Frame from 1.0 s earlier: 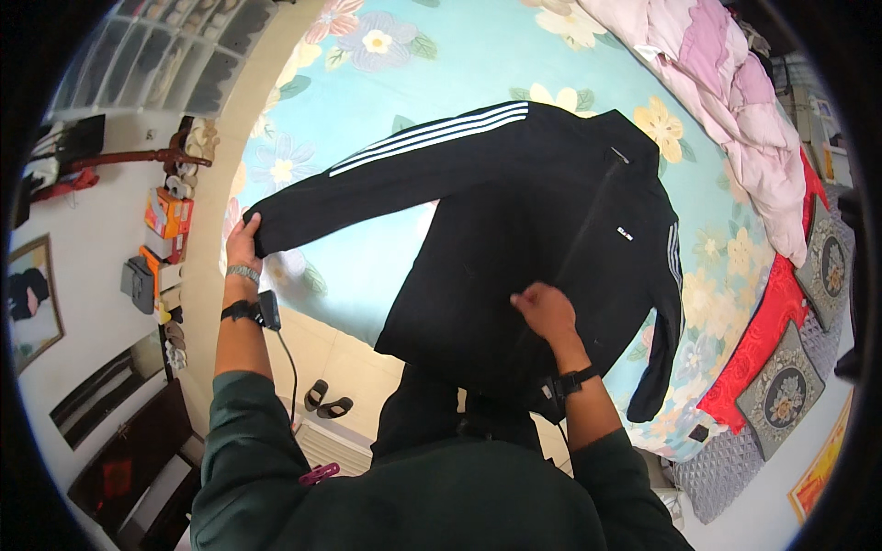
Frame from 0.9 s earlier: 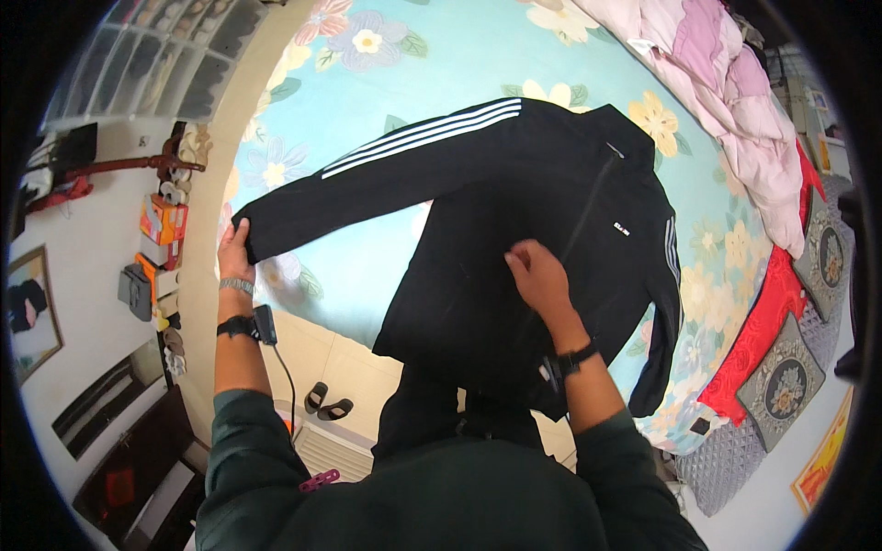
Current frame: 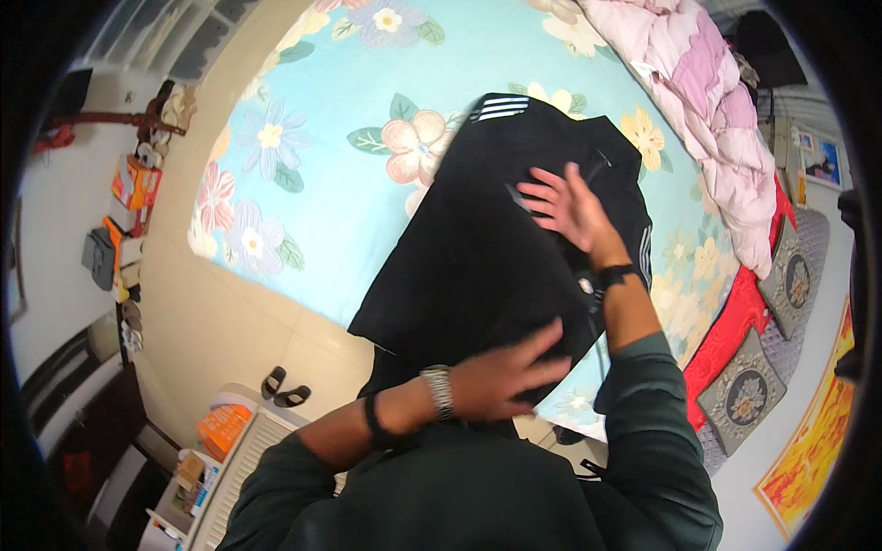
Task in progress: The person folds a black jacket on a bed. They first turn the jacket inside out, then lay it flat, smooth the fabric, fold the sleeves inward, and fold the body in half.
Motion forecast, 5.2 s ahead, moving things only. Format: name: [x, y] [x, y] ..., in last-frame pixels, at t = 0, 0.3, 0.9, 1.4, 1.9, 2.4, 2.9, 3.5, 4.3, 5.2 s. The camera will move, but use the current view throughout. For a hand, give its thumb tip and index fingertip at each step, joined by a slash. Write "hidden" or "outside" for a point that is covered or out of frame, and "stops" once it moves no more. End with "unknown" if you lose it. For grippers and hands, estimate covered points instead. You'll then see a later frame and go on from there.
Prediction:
black jacket with white stripes: [496, 241] [515, 264] [522, 280] [541, 268] [533, 259] [545, 253] [543, 251] [557, 257] [530, 264] [531, 280]
left hand: [533, 400]/[546, 373] [392, 308]/[372, 288] [387, 352]/[394, 319] [452, 336]/[460, 314] [493, 220]/[506, 206] [550, 129]/[552, 124] [553, 118]/[554, 114] [534, 179]/[545, 147] [539, 134]/[548, 105] [576, 230]/[584, 209]
right hand: [571, 164]/[531, 175] [576, 219]/[571, 224] [606, 312]/[605, 313] [594, 329]/[602, 326] [591, 351]/[596, 348] [606, 363]/[609, 359] [593, 354]/[590, 349] [527, 391]/[539, 385] [573, 368]/[561, 367] [544, 379]/[565, 379]

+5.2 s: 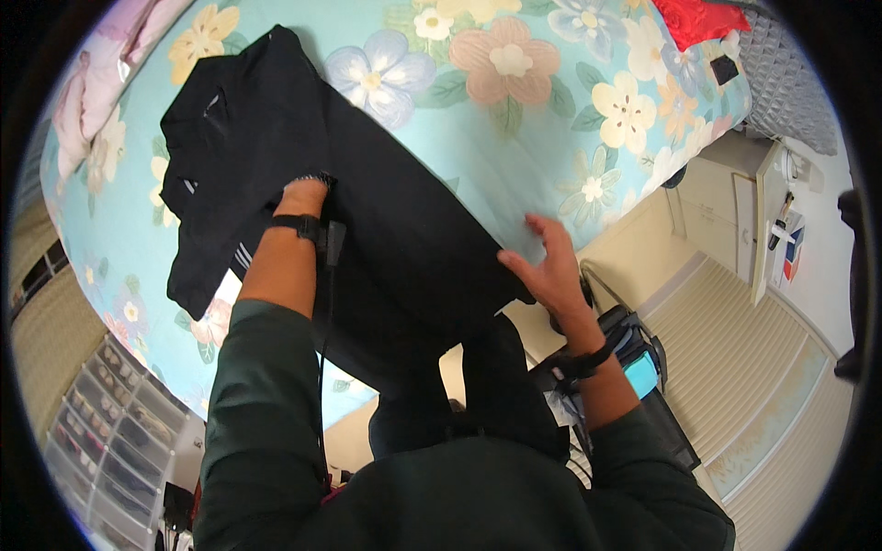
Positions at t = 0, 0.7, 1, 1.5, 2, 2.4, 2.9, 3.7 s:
black jacket with white stripes: [351, 220] [350, 233] [351, 235] [353, 222] [334, 224] [329, 201] [317, 202] [296, 197]
left hand: [335, 109]/[312, 92] [318, 146]/[303, 147] [283, 134]/[298, 136] [359, 155]/[327, 145] [473, 277]/[460, 239] [503, 278]/[476, 243] [515, 284]/[483, 242] [182, 290]/[194, 308]
right hand: [500, 252]/[526, 213] [481, 341]/[470, 332] [490, 333]/[482, 324] [502, 324]/[496, 317] [492, 291]/[481, 291] [421, 84]/[391, 74] [301, 35]/[287, 31] [308, 36]/[299, 34]

